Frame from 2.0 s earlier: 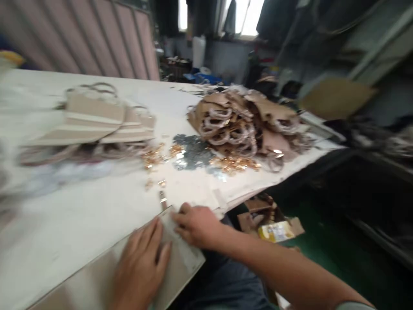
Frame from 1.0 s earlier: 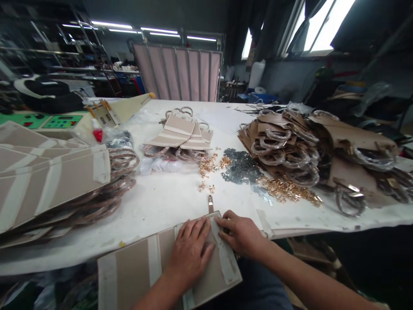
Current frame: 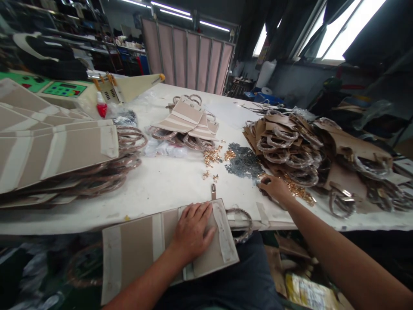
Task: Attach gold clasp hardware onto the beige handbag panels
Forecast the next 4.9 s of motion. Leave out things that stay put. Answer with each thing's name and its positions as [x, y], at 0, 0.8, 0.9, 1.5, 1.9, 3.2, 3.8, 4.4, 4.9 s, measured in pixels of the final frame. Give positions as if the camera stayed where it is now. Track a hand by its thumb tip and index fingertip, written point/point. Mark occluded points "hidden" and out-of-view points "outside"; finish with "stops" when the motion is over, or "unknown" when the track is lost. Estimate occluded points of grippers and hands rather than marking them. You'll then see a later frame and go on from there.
hand tool with wrapped grip: [254, 190] [227, 201] [227, 200] [222, 205] [225, 201] hidden hidden hidden [237, 218]
small gray metal backing plate: [259, 183] [216, 206] [215, 207] [214, 206] hidden hidden hidden hidden hidden
square gray metal backing plate: hidden hidden hidden hidden hidden hidden [231, 170] [233, 172] [225, 227]
left hand: [211, 226]/[213, 207] [212, 228]/[213, 209] [212, 228]/[213, 208] [211, 220]/[215, 209] [213, 211]/[216, 209] [211, 209]/[216, 209] [211, 210]/[215, 209] [213, 210]/[216, 211] [215, 211]/[218, 210]
right hand: [260, 185]/[261, 184] [218, 207]/[221, 207] [218, 207]/[221, 207] [218, 207]/[219, 209] [220, 208]/[220, 210] [230, 170]/[229, 165] [229, 170]/[230, 170] [235, 172]/[234, 171] [227, 226]/[227, 225]

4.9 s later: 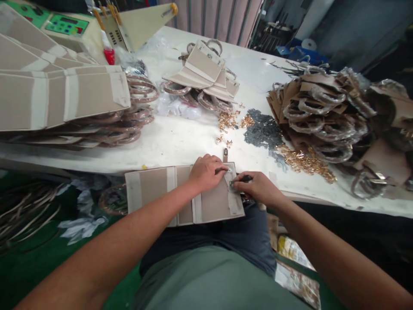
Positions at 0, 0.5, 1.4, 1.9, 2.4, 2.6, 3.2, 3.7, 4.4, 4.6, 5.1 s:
beige and brown handbag panel with handles: [185, 196] [185, 195] [184, 196] [185, 194] [187, 196] [187, 199] [186, 200] [187, 198] [188, 198] [189, 199] [193, 196]
hand tool with wrapped grip: [246, 178] [242, 180] [250, 174] [243, 159] [240, 157] [244, 156] [234, 153] [225, 152] [235, 152] [235, 160] [230, 170]
left hand: [224, 171]/[227, 171] [228, 177]/[227, 171] [226, 173]/[227, 170] [225, 172]/[224, 170] [226, 166]/[215, 171] [225, 166]/[214, 170] [224, 165]/[215, 170] [221, 165]/[216, 168] [219, 165]/[218, 166] [219, 165]/[219, 166] [230, 186]/[228, 174]
right hand: [235, 184]/[234, 184] [232, 187]/[232, 188] [237, 175]/[238, 177] [255, 138]/[254, 154] [232, 148]/[236, 162] [243, 139]/[248, 155] [231, 136]/[239, 153] [213, 150]/[220, 161] [231, 143]/[236, 158] [222, 160]/[230, 168] [227, 176]/[227, 173]

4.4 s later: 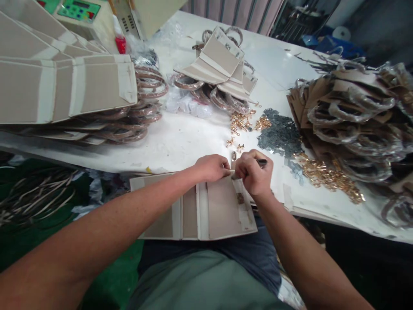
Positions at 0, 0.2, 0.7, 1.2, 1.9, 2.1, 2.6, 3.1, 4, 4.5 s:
hand tool with wrapped grip: [250, 167] [249, 175] [240, 182] [240, 182] [284, 191] [270, 192] [265, 192] [255, 195] [253, 198] [273, 208]
left hand: [229, 175]/[227, 175] [228, 175]/[228, 175] [240, 203]/[238, 188] [239, 243]/[244, 208] [236, 236]/[244, 208] [235, 235]/[243, 207] [234, 237]/[242, 208] [231, 239]/[242, 209] [232, 239]/[241, 209] [236, 241]/[243, 213]
right hand: [246, 157]/[250, 173] [233, 173]/[241, 183] [236, 188]/[236, 184] [237, 189]/[237, 183] [279, 169]/[278, 183] [290, 170]/[282, 185] [279, 170]/[276, 185] [239, 182]/[245, 197] [258, 186]/[262, 202] [266, 191]/[270, 209]

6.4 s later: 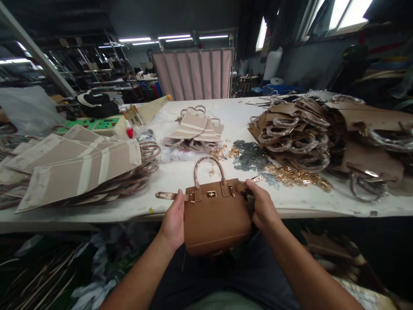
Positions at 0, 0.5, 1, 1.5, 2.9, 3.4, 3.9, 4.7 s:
beige and brown handbag panel with handles: [216, 222] [208, 235] [207, 243] [206, 253] [210, 264] [206, 247] [200, 242] [217, 234]
left hand: [185, 191]/[201, 188] [169, 189]/[202, 203] [210, 211]/[210, 214] [215, 217]/[215, 225] [221, 242]/[216, 251] [215, 227]/[213, 226] [202, 209]/[205, 211] [201, 220]/[193, 197]
right hand: [247, 180]/[241, 187] [231, 186]/[230, 199] [235, 196]/[241, 213] [220, 220]/[212, 207] [224, 228]/[233, 242] [227, 222]/[237, 219] [219, 217]/[222, 209] [230, 204]/[232, 212]

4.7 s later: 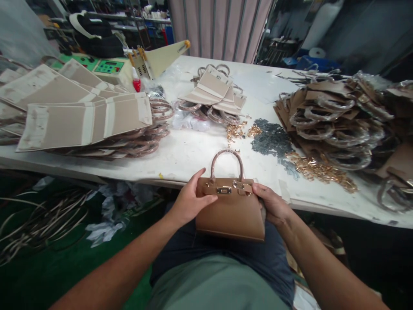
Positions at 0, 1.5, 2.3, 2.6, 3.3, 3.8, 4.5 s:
beige and brown handbag panel with handles: [230, 212] [226, 195] stops
hand tool with wrapped grip: hidden [244, 168] [224, 153] [223, 156] [220, 156] [220, 156] [239, 147]
left hand: [216, 195]/[205, 170] [217, 175]/[209, 174] [218, 174]/[209, 174] stops
right hand: [251, 186]/[247, 193] [242, 141]/[241, 141] [216, 128]/[218, 130] [215, 133]/[215, 135] [210, 136]/[212, 138] [209, 136]/[211, 139] [239, 118]/[240, 126]

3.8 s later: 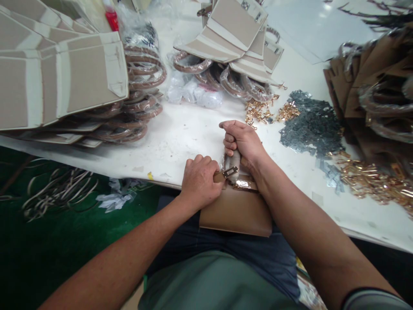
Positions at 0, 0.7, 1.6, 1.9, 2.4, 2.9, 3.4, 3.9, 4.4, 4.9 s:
beige and brown handbag panel with handles: [236, 210] [235, 212] hidden hidden [303, 259] [309, 260] [312, 252] [307, 250] [304, 256] [299, 250]
hand tool with wrapped grip: [235, 158] [283, 166] hidden hidden hidden [305, 228] [308, 229] [273, 237] [236, 210] [312, 264]
small gray metal backing plate: hidden hidden hidden hidden outside [239, 248] [241, 237] [238, 235] stops
square gray metal backing plate: hidden hidden hidden hidden [245, 220] [245, 219] [248, 209] [245, 211] stops
right hand: [222, 125]/[224, 127] [309, 102]/[299, 119] unknown

